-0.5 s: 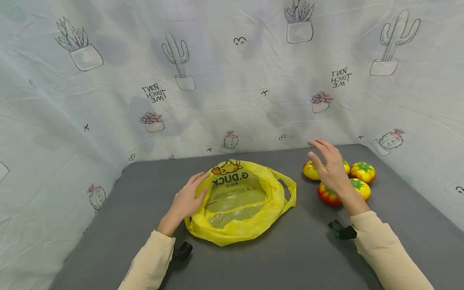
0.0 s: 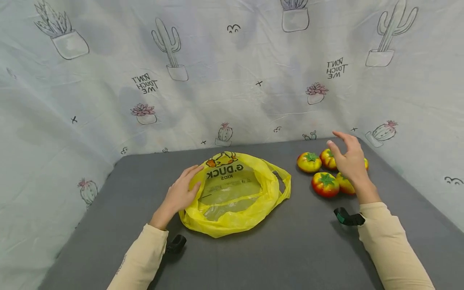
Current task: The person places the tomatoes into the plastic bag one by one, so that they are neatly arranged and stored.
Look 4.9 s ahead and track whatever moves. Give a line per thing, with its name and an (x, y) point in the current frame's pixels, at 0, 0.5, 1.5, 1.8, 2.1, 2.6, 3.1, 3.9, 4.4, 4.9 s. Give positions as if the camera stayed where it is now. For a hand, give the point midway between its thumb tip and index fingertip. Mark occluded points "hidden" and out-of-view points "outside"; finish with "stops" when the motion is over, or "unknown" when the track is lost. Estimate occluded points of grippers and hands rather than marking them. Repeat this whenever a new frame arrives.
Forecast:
yellow and red tomato: (356, 164) (356, 164) (356, 164) (356, 164) (355, 164) (357, 163) (358, 153) (356, 150) (344, 148) (332, 149)
right hand: (331, 136) (355, 133) (374, 150) (369, 152) (362, 157) (362, 157) (362, 147) (359, 143) (347, 141) (334, 143)

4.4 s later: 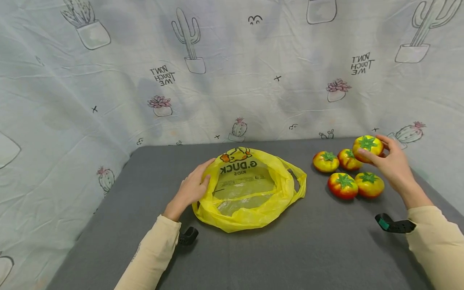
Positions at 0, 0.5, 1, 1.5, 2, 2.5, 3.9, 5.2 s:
yellow and red tomato: (368, 148) (354, 149) (335, 154) (316, 149) (299, 148) (280, 150) (256, 156) (242, 162)
right hand: (369, 141) (355, 143) (335, 147) (317, 142) (299, 141) (279, 143) (253, 150) (238, 156)

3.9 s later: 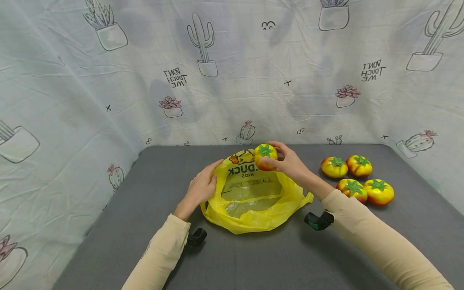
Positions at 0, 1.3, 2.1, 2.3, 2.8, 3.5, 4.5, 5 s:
yellow and red tomato: (266, 157) (252, 163) (245, 170) (244, 171) (241, 173) (238, 177) stops
right hand: (263, 151) (248, 157) (240, 164) (240, 165) (236, 168) (233, 170) (240, 168) (291, 150)

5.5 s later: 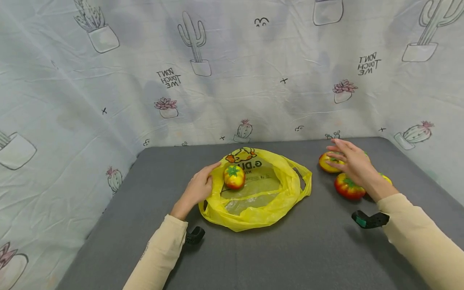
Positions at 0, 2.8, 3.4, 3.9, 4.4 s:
right hand: (333, 140) (377, 170) (378, 177) (378, 178) (384, 170)

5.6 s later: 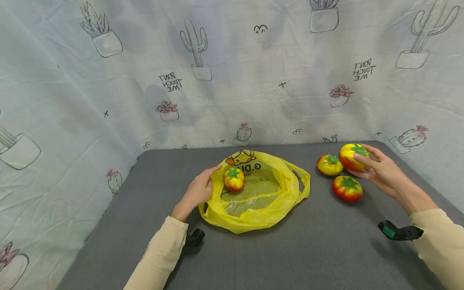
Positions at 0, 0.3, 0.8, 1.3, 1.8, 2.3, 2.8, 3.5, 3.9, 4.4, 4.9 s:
yellow and red tomato: (354, 157) (339, 156) (318, 155) (298, 154) (282, 157) (269, 161) (257, 170) (244, 184) (240, 190) (236, 199) (234, 201)
right hand: (356, 149) (340, 147) (320, 147) (298, 147) (282, 149) (268, 155) (253, 164) (239, 177) (235, 184) (231, 194) (228, 197)

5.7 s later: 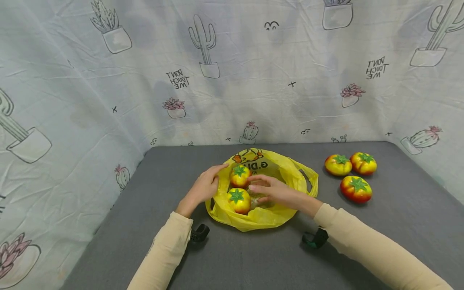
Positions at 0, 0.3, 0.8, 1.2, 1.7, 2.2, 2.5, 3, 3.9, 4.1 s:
right hand: (247, 184) (258, 172) (280, 161) (307, 155) (344, 153) (364, 157) (375, 159) (380, 167) (363, 177) (358, 180)

